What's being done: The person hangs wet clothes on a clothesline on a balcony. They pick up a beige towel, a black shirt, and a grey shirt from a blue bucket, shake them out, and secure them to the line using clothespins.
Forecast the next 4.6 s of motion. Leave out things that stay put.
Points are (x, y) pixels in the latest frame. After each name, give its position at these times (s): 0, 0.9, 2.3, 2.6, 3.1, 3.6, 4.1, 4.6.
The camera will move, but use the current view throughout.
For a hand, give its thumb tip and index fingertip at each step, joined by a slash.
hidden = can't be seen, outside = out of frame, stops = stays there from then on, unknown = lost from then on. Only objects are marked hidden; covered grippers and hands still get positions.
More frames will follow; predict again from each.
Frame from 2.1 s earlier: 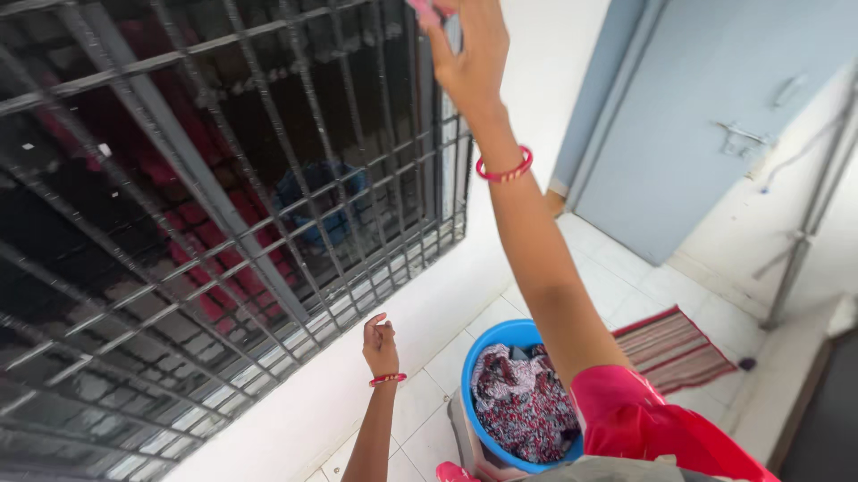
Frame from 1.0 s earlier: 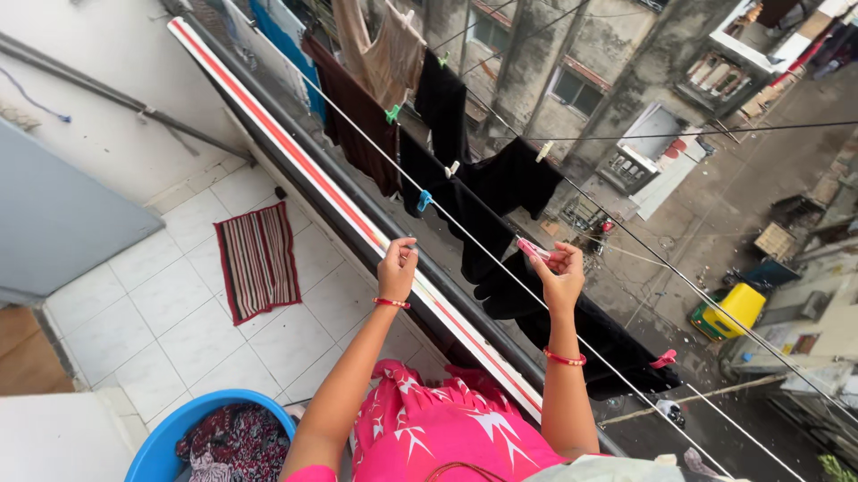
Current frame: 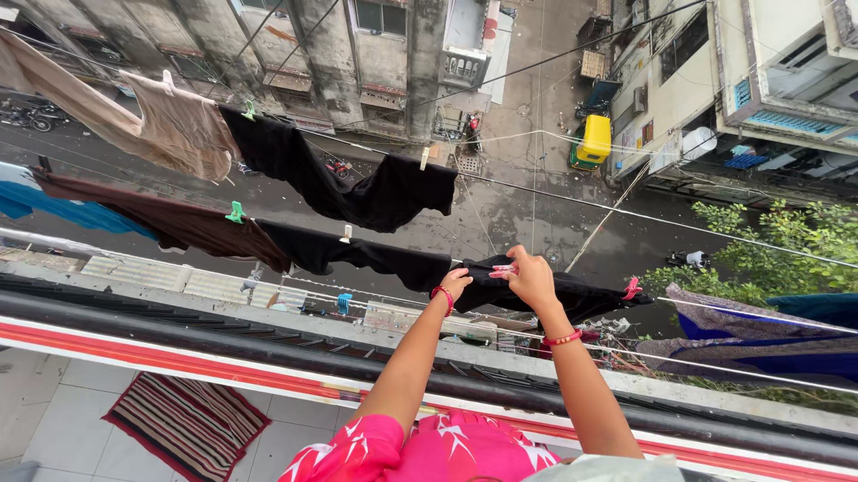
left hand: (481, 272)/(476, 260) (461, 294)/(469, 269) outside outside outside outside outside outside
right hand: (505, 275)/(512, 257) (476, 280)/(475, 246) outside outside outside outside outside outside

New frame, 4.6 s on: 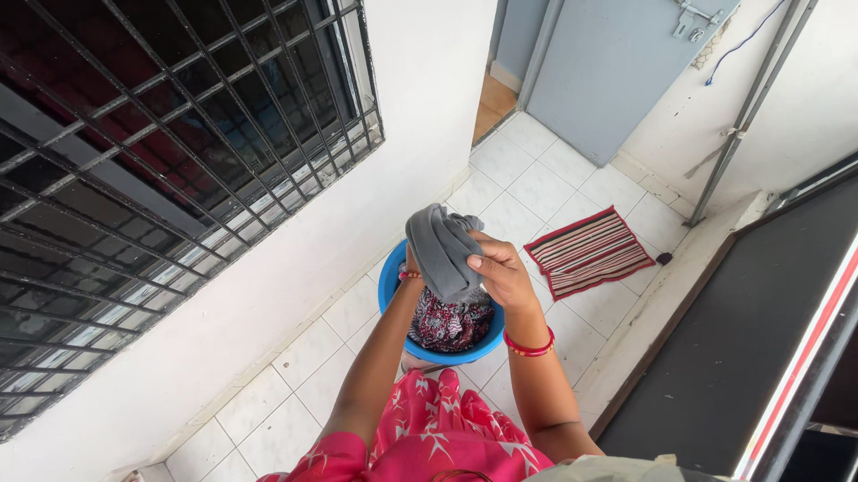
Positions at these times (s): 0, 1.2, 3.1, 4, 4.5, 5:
grey trousers: (445, 252) (275, 152) (339, 200) (669, 311) (610, 295) (583, 279)
green clothespin: hidden hidden outside (654, 388) (574, 333) hidden
left hand: (446, 237)/(434, 221) (227, 136)/(244, 107) (314, 178)/(334, 154) (600, 249)/(635, 235) (553, 251)/(580, 223) (553, 235)/(580, 213)

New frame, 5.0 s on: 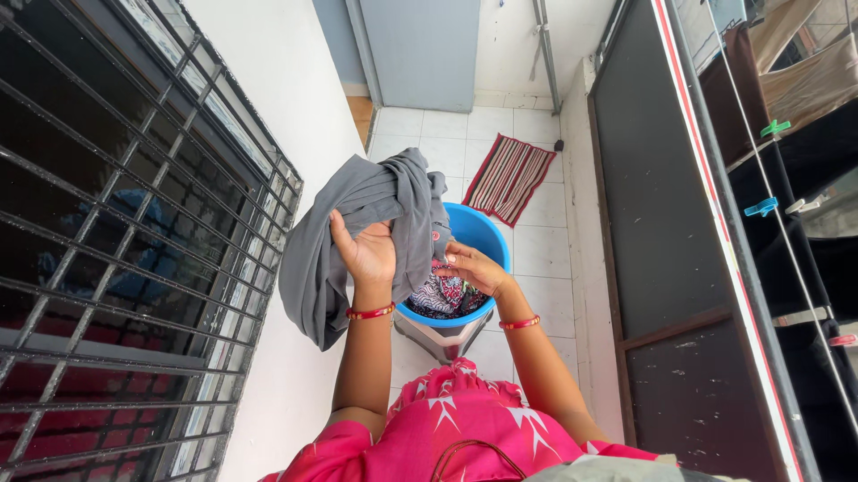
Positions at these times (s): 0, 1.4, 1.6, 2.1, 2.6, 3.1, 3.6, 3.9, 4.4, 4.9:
grey trousers: (365, 234) (665, 323) (657, 309) (668, 292) (667, 267) (667, 278) (679, 288) (665, 300) (676, 325) outside
left hand: (328, 213)/(347, 179) (714, 255)/(728, 241) (709, 243)/(716, 208) (696, 254)/(746, 190) (737, 183)/(714, 174) (598, 198)/(607, 179) (572, 200)/(559, 196) (563, 220)/(576, 212) (694, 266)/(707, 244) (685, 351)/(639, 290)
right hand: (450, 255)/(436, 246) (728, 348)/(812, 292) (720, 279)/(752, 235) (698, 247)/(731, 199) (648, 301)/(727, 277) (807, 330)/(828, 309) (831, 319)/(841, 284) (848, 326)/(838, 287) (717, 325)/(712, 269) outside

